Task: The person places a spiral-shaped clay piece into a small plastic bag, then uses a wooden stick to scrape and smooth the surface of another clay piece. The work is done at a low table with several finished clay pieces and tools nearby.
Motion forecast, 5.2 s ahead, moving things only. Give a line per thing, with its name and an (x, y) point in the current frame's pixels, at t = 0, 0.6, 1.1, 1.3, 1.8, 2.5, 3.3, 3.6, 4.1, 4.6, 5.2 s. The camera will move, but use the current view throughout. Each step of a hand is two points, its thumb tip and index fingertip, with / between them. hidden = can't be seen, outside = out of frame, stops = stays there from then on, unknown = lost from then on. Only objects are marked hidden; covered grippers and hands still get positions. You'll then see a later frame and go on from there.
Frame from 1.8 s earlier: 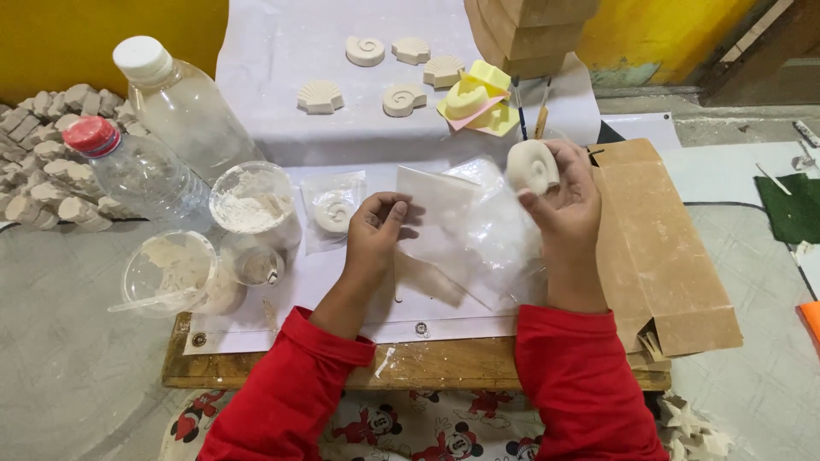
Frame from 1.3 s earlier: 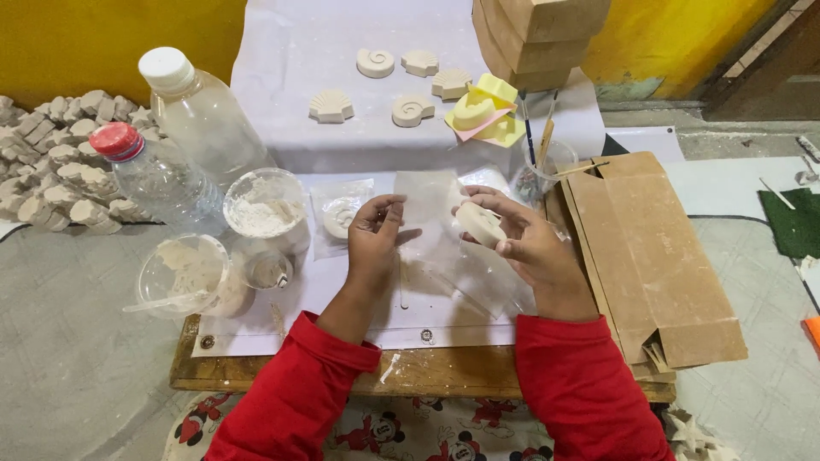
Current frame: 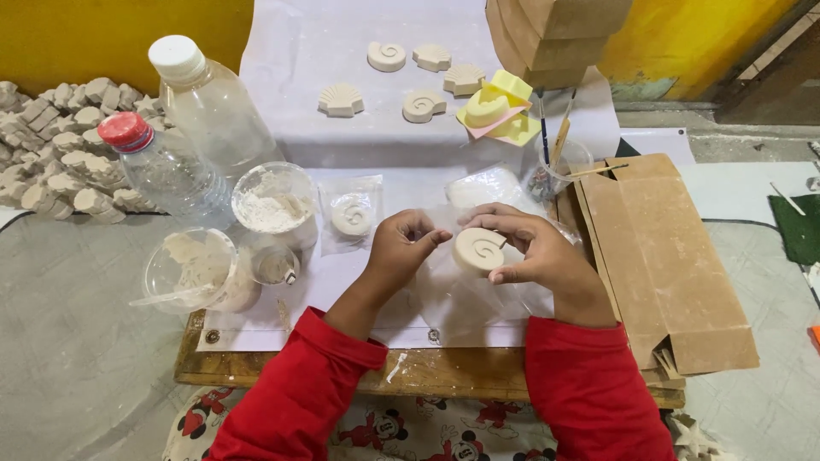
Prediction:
spiral shell clay piece: (479, 251) (480, 251) (488, 249) (509, 209) (489, 211) (471, 231) (474, 224) (464, 230) (441, 209) (433, 213) (425, 249)
small clear plastic bag: (461, 275) (447, 286) (442, 298) (430, 304) (435, 319) (431, 311) (425, 287) (431, 293) (438, 262) (434, 253) (424, 241)
left hand: (447, 228)/(436, 240) (451, 237)/(438, 215) (439, 232)/(437, 238) (429, 241)/(424, 246) (456, 262)/(457, 269) (445, 236)/(448, 239) (447, 220)/(454, 220) (452, 228)/(469, 226) (409, 199)/(436, 187) (398, 194)/(426, 173) (375, 189)/(403, 160)
right hand: (485, 288)/(468, 233) (485, 292)/(469, 230) (496, 279)/(474, 232) (507, 241)/(508, 186) (507, 208)/(499, 184) (480, 236)/(479, 205) (477, 235)/(491, 202) (470, 229)/(470, 203) (464, 201)/(462, 183) (451, 181)/(449, 182) (416, 255)/(417, 205)

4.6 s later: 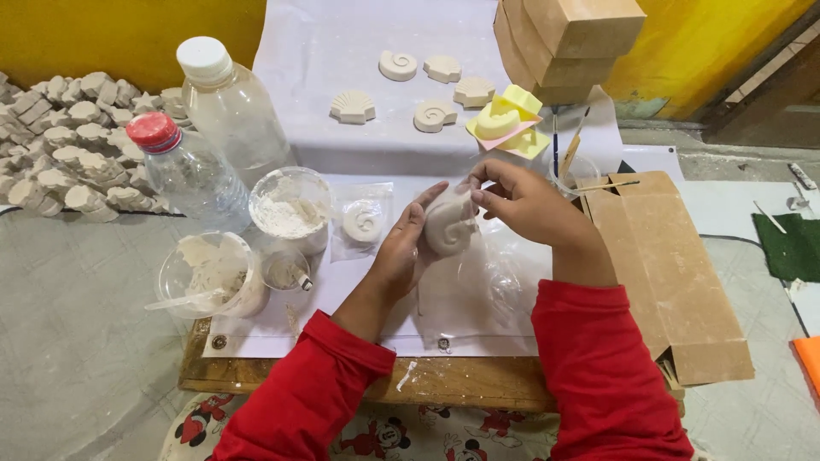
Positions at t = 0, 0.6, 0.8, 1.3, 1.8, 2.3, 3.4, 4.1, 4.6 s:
spiral shell clay piece: (450, 223) (440, 258) (431, 275) (435, 280) (462, 247) (457, 240) (457, 256) stops
small clear plastic bag: (452, 262) (442, 251) (434, 247) (425, 228) (454, 193) (449, 191) (457, 221) (464, 230) (460, 233)
left hand: (416, 203)/(443, 183) (396, 198)/(424, 169) (385, 196)/(414, 167) (368, 185)/(380, 149) (459, 232)/(457, 218) (452, 211)/(455, 216) (424, 211)/(408, 191) (435, 214)/(439, 197) (425, 207)/(429, 194)
right hand: (472, 192)/(469, 193) (432, 263)/(431, 214) (429, 276)/(422, 230) (436, 285)/(430, 255) (460, 237)/(464, 226) (480, 215)/(474, 211) (499, 212)/(495, 216) (496, 209)/(495, 190) (500, 206)/(491, 198)

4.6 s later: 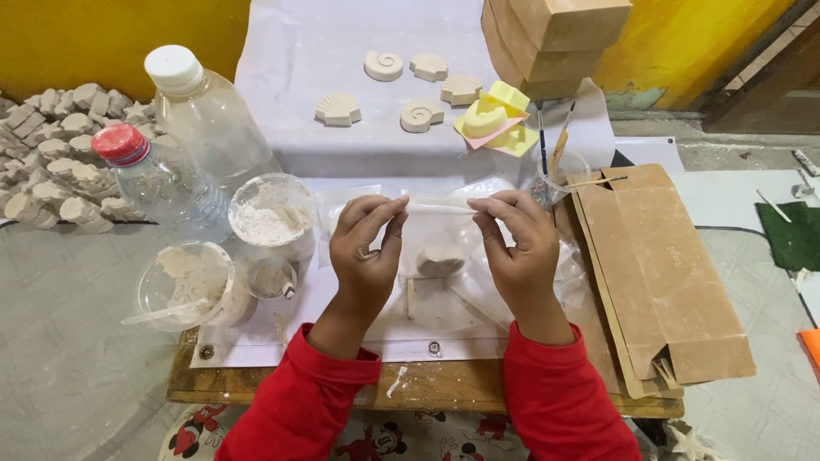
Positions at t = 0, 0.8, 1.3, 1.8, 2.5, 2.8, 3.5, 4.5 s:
left hand: (403, 212)/(405, 199) (415, 218)/(413, 226) (406, 215)/(400, 203) (416, 221)/(419, 201) (409, 216)/(410, 210) (408, 219)/(425, 211) (406, 223)/(416, 210) (410, 229)/(423, 227)
right hand: (479, 209)/(469, 201) (480, 212)/(476, 214) (487, 210)/(481, 204) (471, 226)/(473, 210) (478, 215)/(472, 213) (474, 230)/(463, 215) (474, 223)/(466, 207) (456, 237)/(452, 226)

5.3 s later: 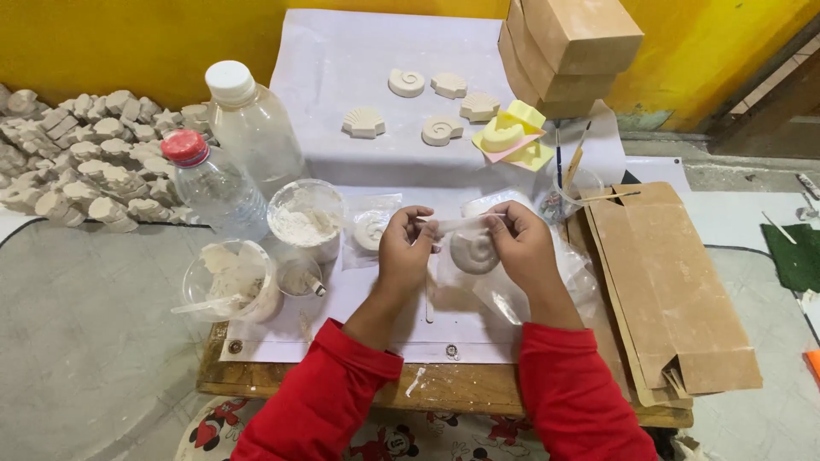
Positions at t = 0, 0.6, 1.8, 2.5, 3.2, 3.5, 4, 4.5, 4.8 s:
spiral shell clay piece: (474, 251) (379, 225) (372, 227) stops
small clear plastic bag: (466, 246) (376, 225) stops
spiral shell clay piece: (441, 131) (441, 131) (433, 134) (414, 160) (427, 227) (408, 234) (399, 236) (403, 236) (406, 235)
flat wooden stick: (429, 303) (429, 303) (429, 303) (429, 303) (440, 279) (445, 269) (454, 250) (473, 240) (476, 240)
left hand: (433, 224)/(430, 214) (466, 279)/(473, 272) (454, 262)/(457, 245) (403, 219)/(394, 195) (405, 211)/(431, 197) (390, 214)/(429, 203) (375, 216)/(421, 215) (380, 210)/(422, 216) (390, 214)/(421, 211)
right hand: (489, 218)/(482, 221) (391, 197)/(391, 198) (424, 136)/(440, 111) (407, 184)/(409, 108) (426, 288)/(431, 278) (426, 291)/(433, 288) (462, 264)/(448, 257) (481, 242)/(460, 229) (477, 246)/(475, 224)

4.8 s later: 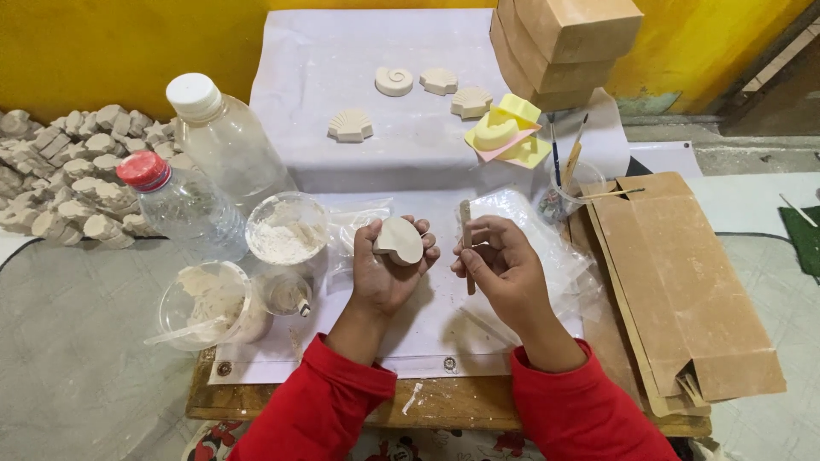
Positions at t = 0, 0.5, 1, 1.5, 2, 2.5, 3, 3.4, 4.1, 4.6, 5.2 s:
spiral shell clay piece: (398, 241) (410, 245) (420, 248) (419, 249) (421, 252) (419, 253) (416, 254) (420, 255) stops
flat wooden stick: (468, 246) (458, 235) (445, 242) (436, 246) (433, 250) (427, 254) (421, 260) (429, 251) (421, 263) (426, 252) (431, 263)
left hand: (378, 221)/(411, 216) (386, 221)/(428, 216) (397, 230)/(434, 217) (401, 235)/(429, 220) (400, 239)/(429, 224) (398, 239)/(428, 228) (391, 234)/(426, 227) (402, 235)/(433, 233) (399, 235)/(428, 233) (401, 235)/(430, 232) (409, 244)/(437, 236)
right hand: (468, 253)/(465, 229) (466, 244)/(459, 236) (460, 251)/(450, 240) (448, 260)/(437, 255) (446, 261)/(438, 262) (440, 263)/(432, 266) (434, 266)/(425, 269) (445, 257)/(436, 263) (435, 267)/(427, 271) (441, 260)/(433, 265) (445, 260)/(427, 271)

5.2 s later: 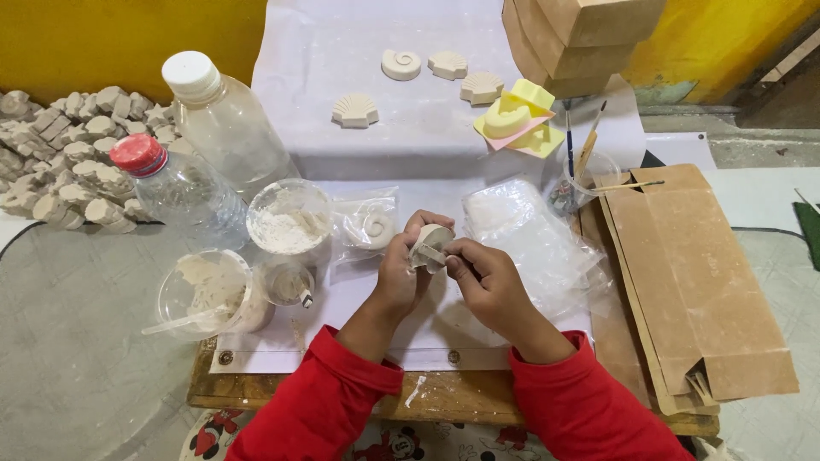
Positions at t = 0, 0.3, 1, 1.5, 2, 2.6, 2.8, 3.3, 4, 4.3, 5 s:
left hand: (415, 235)/(444, 227) (406, 227)/(437, 219) (411, 233)/(436, 219) (413, 226)/(439, 218) (411, 224)/(434, 214) (413, 227)/(435, 214) (413, 227)/(435, 215) (414, 227)/(438, 216) (412, 229)/(436, 218) (412, 230)/(437, 223) (413, 218)/(453, 234)
right hand: (452, 252)/(434, 263) (456, 251)/(437, 260) (455, 247)/(437, 238) (457, 251)/(444, 249) (459, 257)/(448, 255) (464, 254)/(453, 253) (460, 262)/(449, 262) (464, 258)/(451, 256) (455, 262)/(441, 264) (453, 258)/(441, 263) (460, 252)/(449, 248)

